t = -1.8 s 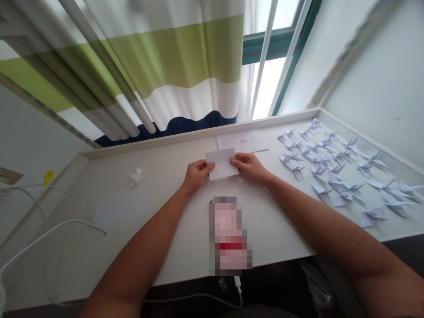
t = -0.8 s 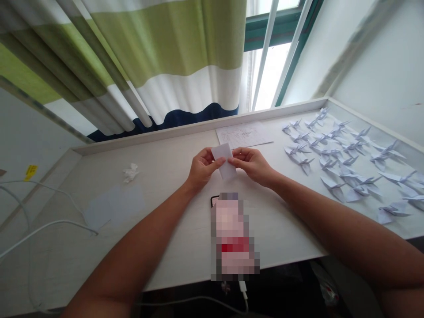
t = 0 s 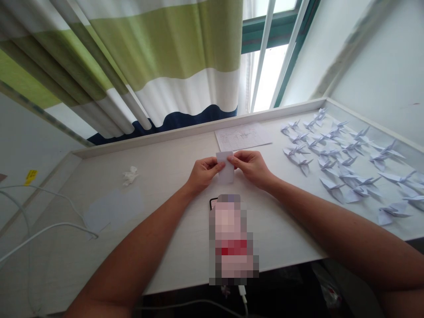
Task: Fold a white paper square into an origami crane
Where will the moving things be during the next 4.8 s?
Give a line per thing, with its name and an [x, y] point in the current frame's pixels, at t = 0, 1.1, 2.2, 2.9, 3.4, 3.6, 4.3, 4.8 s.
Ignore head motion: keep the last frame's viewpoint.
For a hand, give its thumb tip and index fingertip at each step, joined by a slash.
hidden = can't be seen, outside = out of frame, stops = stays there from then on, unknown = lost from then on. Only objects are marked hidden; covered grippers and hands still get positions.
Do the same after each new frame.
left hand: [228, 164]/[227, 165] [222, 158]/[219, 170] [227, 162]/[222, 172] [221, 156]/[212, 166] [224, 160]/[219, 157] [216, 159]/[219, 161] [226, 161]/[221, 165] [230, 166]/[221, 173]
right hand: [227, 157]/[230, 165] [222, 163]/[232, 176] [227, 161]/[236, 173] [231, 161]/[229, 158] [232, 159]/[227, 156] [236, 155]/[232, 158] [227, 160]/[232, 162] [229, 156]/[231, 165]

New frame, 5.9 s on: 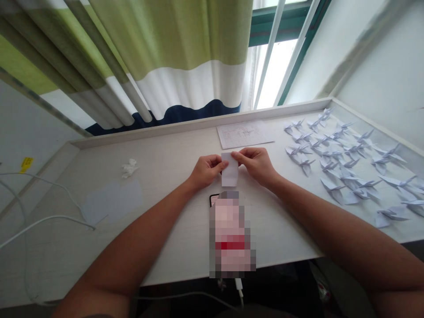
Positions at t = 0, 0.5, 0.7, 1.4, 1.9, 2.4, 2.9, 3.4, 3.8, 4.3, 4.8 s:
white paper square: [229, 170] [230, 164] [229, 163] [225, 157] [224, 156] [222, 156] [226, 162] [233, 166] [232, 167] [221, 163] [228, 155]
left hand: [232, 163]/[225, 168] [229, 158]/[226, 167] [229, 158]/[226, 165] [225, 154]/[222, 163] [222, 150]/[220, 162] [223, 151]/[219, 164] [227, 156]/[219, 167] [234, 162]/[223, 172] [234, 163]/[225, 172] [227, 154]/[215, 165] [226, 155]/[219, 159]
right hand: [230, 152]/[235, 162] [231, 150]/[237, 166] [230, 151]/[240, 167] [226, 159]/[233, 173] [226, 161]/[235, 176] [225, 164]/[231, 178] [228, 157]/[236, 175] [234, 153]/[245, 166] [235, 145]/[243, 162] [219, 169]/[225, 169] [232, 153]/[234, 155]

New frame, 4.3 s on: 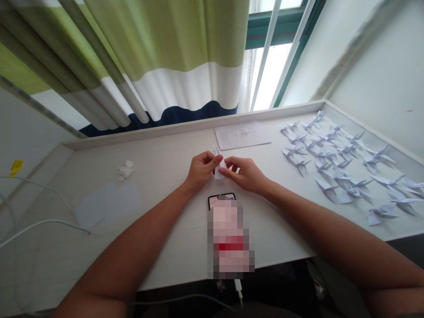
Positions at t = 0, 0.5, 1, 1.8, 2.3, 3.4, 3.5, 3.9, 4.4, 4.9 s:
white paper square: [219, 164] [226, 157] [227, 155] [224, 155] [226, 157] [225, 160] [225, 160] [226, 160] [228, 167] [232, 170]
left hand: [225, 156]/[213, 166] [225, 156]/[217, 160] [222, 157]/[214, 155] [222, 159]/[219, 154] [222, 158]/[217, 157] [212, 156]/[214, 153] [209, 155]/[214, 154] [219, 156]/[212, 152] [225, 157]/[217, 155] [231, 165]/[226, 169]
right hand: [218, 170]/[223, 170] [230, 154]/[232, 157] [231, 153]/[235, 155] [231, 153]/[234, 153] [231, 159]/[230, 158] [235, 153]/[233, 151] [237, 154]/[233, 153] [237, 150]/[236, 144] [229, 165]/[229, 165] [229, 158]/[229, 160]

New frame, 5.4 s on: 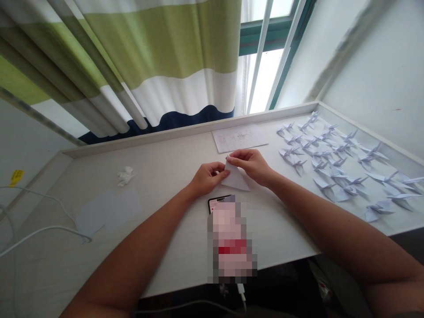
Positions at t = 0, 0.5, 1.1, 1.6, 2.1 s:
white paper square: [233, 178] [232, 177] [229, 174] [230, 168] [229, 166]
left hand: [232, 173]/[231, 173] [232, 172]/[229, 174] [229, 168]/[225, 170] [230, 165]/[227, 170] [229, 164]/[226, 171]
right hand: [227, 159]/[228, 161] [229, 156]/[231, 159] [227, 155]/[231, 166] stops

